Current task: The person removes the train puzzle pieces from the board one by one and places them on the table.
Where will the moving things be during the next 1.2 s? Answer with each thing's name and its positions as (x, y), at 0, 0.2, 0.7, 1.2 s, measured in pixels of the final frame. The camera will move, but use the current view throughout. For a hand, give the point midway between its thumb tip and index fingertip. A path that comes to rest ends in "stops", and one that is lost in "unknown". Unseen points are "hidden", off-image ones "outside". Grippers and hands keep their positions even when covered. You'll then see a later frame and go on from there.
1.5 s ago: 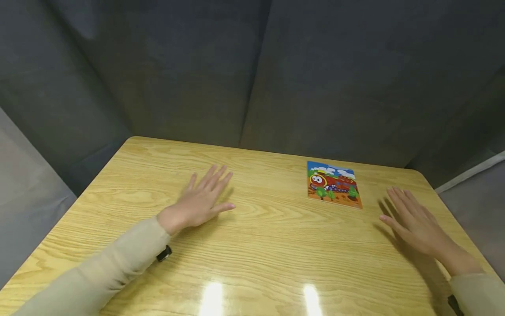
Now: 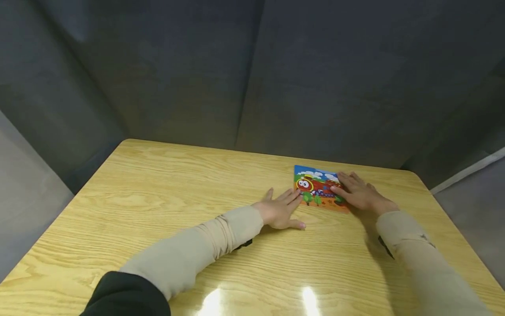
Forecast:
train puzzle board: (320, 188) (312, 192) (291, 204) (275, 218)
puzzle piece with cloud and red roof: (332, 179) (325, 183) (305, 192) (292, 205)
puzzle piece with cloud and blue sky: (319, 176) (311, 180) (290, 190) (275, 202)
puzzle piece with sky and train chimney: (305, 175) (297, 178) (275, 188) (259, 199)
puzzle piece with red carriage windows: (334, 190) (327, 194) (306, 205) (292, 219)
puzzle piece with red boiler and wheels: (320, 188) (312, 192) (290, 203) (275, 217)
puzzle piece with train face: (305, 185) (297, 189) (275, 200) (257, 215)
puzzle piece with tree on orange ground: (338, 201) (330, 206) (309, 219) (294, 235)
left hand: (311, 209) (303, 214) (280, 229) (260, 248)
right hand: (340, 180) (334, 183) (318, 194) (306, 207)

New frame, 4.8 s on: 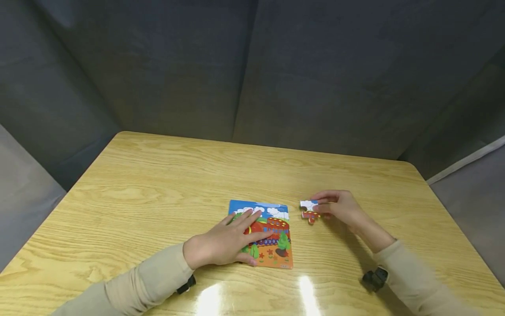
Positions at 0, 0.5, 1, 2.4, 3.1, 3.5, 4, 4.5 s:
puzzle piece with cloud and red roof: (310, 211) (364, 218) (374, 220) stops
puzzle piece with cloud and blue sky: (260, 212) (260, 212) (260, 212) (260, 212) (258, 211) (259, 211) (300, 205) (337, 209)
right hand: (318, 202) (370, 210) (380, 213) (281, 206) (274, 204) (273, 206) (310, 200) (345, 202)

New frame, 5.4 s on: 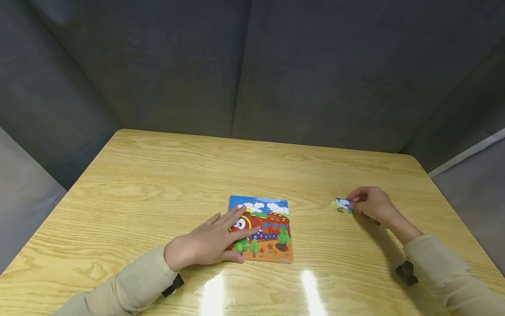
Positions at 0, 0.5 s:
right hand: (352, 200) (303, 195)

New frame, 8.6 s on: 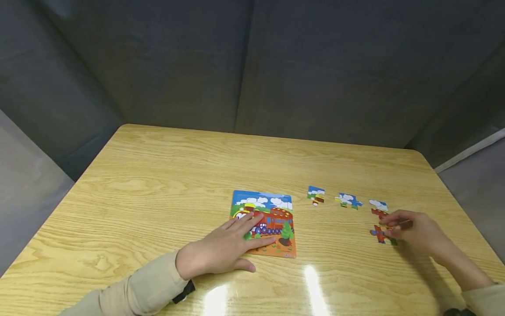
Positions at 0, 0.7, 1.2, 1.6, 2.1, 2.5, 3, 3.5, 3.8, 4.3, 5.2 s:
puzzle piece with red boiler and wheels: (263, 221) (263, 221) (263, 221) (262, 220) (262, 219) (261, 218) (273, 220) (321, 223) (341, 228) (353, 228) (353, 231)
right hand: (386, 225) (310, 207) (280, 205) (277, 203) (268, 212) (268, 215) (279, 210) (325, 214) (342, 217) (353, 219) (338, 213)

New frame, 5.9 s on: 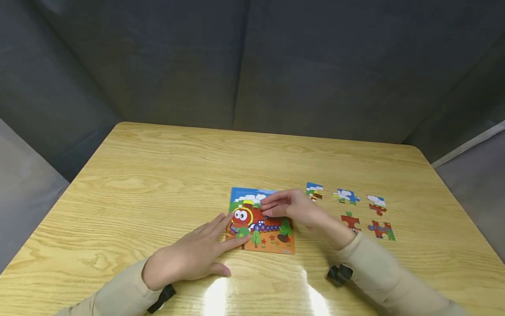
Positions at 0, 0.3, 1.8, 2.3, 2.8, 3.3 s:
puzzle piece with train face: (241, 216) (241, 216) (258, 212) (304, 212) (318, 219) (319, 220)
right hand: (272, 206) (265, 206) (271, 206) (312, 205) (326, 214) (328, 213)

